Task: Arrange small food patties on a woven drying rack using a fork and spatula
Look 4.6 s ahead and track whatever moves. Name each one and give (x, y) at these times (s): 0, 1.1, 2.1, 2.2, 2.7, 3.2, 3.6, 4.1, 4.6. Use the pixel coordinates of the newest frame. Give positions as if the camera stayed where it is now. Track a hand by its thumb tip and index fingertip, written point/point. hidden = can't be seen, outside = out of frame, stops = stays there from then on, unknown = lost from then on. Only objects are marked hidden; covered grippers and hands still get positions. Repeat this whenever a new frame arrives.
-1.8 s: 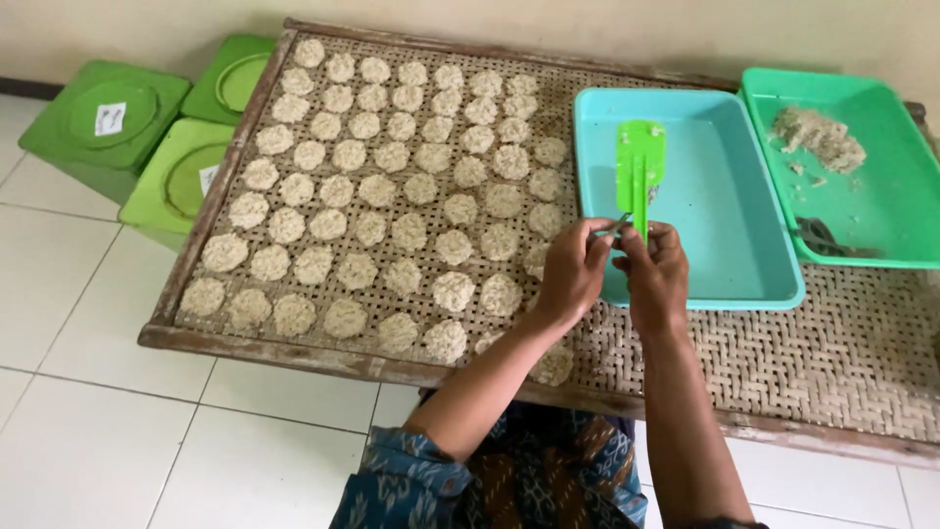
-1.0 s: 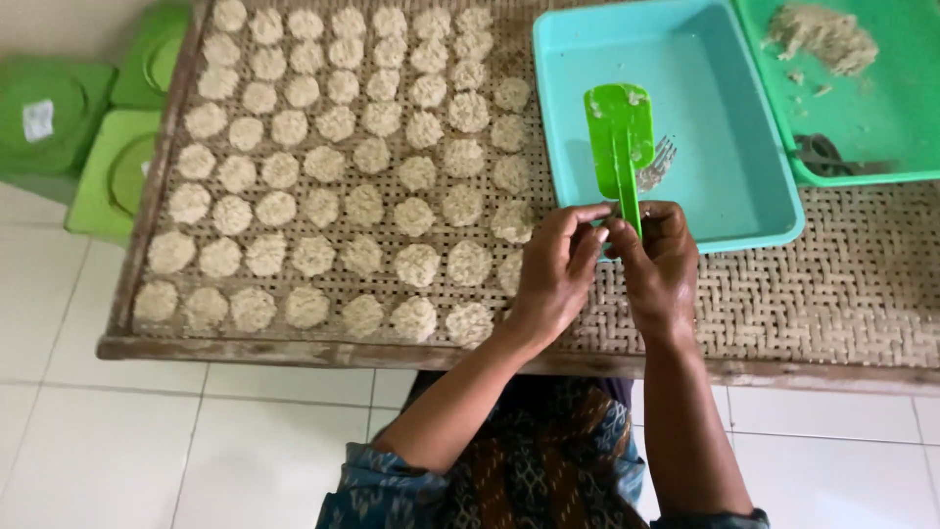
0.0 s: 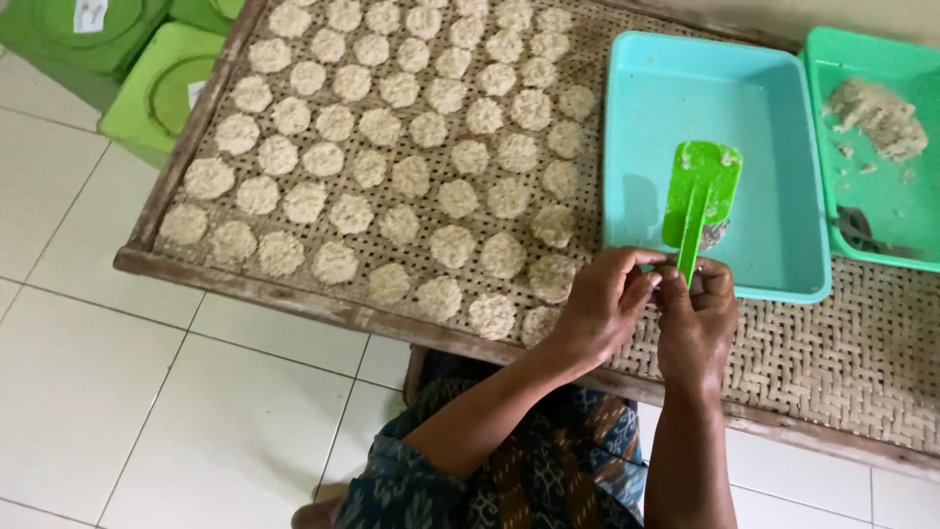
green plastic spatula: (699, 210) (925, 236) (884, 180) (890, 183) (846, 273) (790, 274) (780, 277) (775, 269) (766, 295)
metal fork: (707, 240) (798, 288) (796, 349) (802, 348) (806, 317) (755, 322) (745, 321) (800, 291) (806, 304)
light blue plastic tray: (714, 165) (735, 172) (730, 210) (734, 212) (752, 232) stops
green plastic tray: (884, 147) outside (909, 139) (914, 138) outside stops
left hand: (653, 276)/(660, 254) (742, 302)/(763, 291) (741, 371)/(761, 354) (745, 368)/(773, 339) (747, 340)/(744, 342) (753, 330)/(758, 324) (740, 334)/(745, 318) (733, 336)/(736, 316) (744, 346)/(743, 321)
right hand: (673, 267)/(685, 267) (906, 293)/outside (880, 233)/(913, 220) (892, 238)/(931, 212) (833, 336)/(842, 335) (770, 342)/(751, 330) (757, 342)/(748, 333) (756, 344)/(747, 332) (746, 357)/(743, 331)

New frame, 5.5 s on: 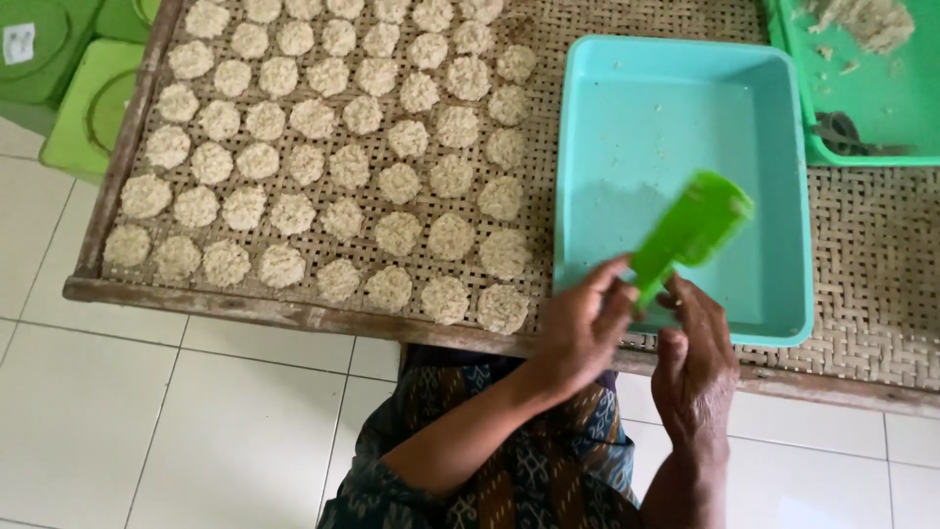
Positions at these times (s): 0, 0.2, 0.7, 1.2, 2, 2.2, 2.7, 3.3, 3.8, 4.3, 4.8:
green plastic spatula: (684, 238) (598, 195) (633, 204) (651, 214) (683, 217) (683, 226) (696, 228) (704, 236) (713, 246) (719, 249) (724, 247)
light blue plastic tray: (683, 188) (681, 189) (687, 211) (708, 213) stops
green plastic tray: (867, 71) (867, 71) (867, 71) (867, 71) outside outside outside outside (936, 65) outside outside
left hand: (636, 290)/(647, 256) (573, 254)/(583, 220) (601, 257)/(603, 220) (619, 260)/(625, 225) (647, 262)/(653, 226) (648, 268)/(657, 232) (659, 263)/(662, 236) (670, 268)/(662, 243) (670, 280)/(677, 246) (679, 292)/(688, 248) (681, 285)/(688, 247)
right hand: (673, 331)/(669, 276) (626, 351)/(630, 312) (628, 370)/(626, 342) (907, 191)/(937, 188) (883, 204)/(921, 179) (934, 226)/(922, 188) (870, 170)/(890, 146) (848, 115)/(835, 89) (917, 179)/(891, 153) (837, 189)/(853, 157) (918, 225)/(900, 194)

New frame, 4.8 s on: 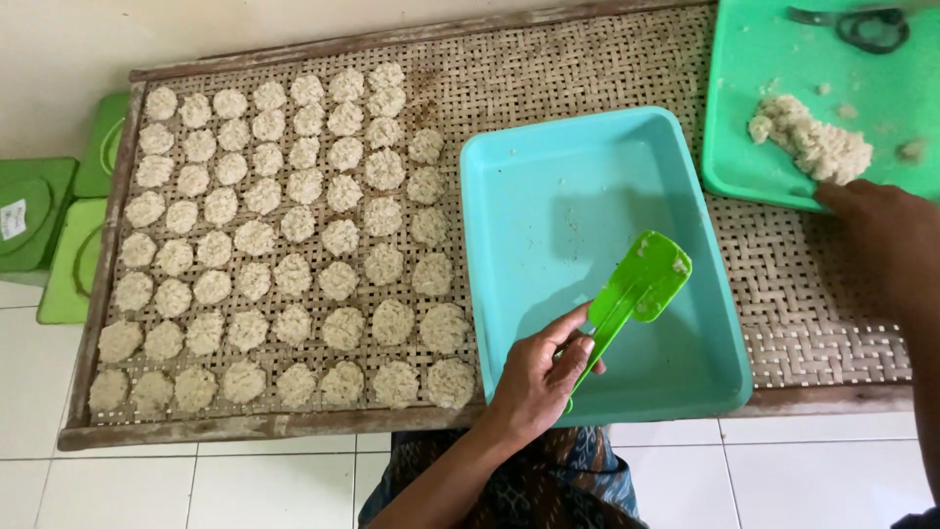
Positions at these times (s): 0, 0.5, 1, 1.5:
green plastic spatula: (627, 298) (613, 269) (613, 263) (844, 164)
metal fork: hidden (646, 259) (637, 284) (599, 293)
left hand: (591, 345)/(599, 300) (592, 330)/(593, 284) (594, 328)/(607, 303) (565, 330)/(576, 304)
right hand: (846, 222)/(822, 193) (785, 270)/(788, 244) (635, 361)/(642, 300) (907, 205)/(902, 188)

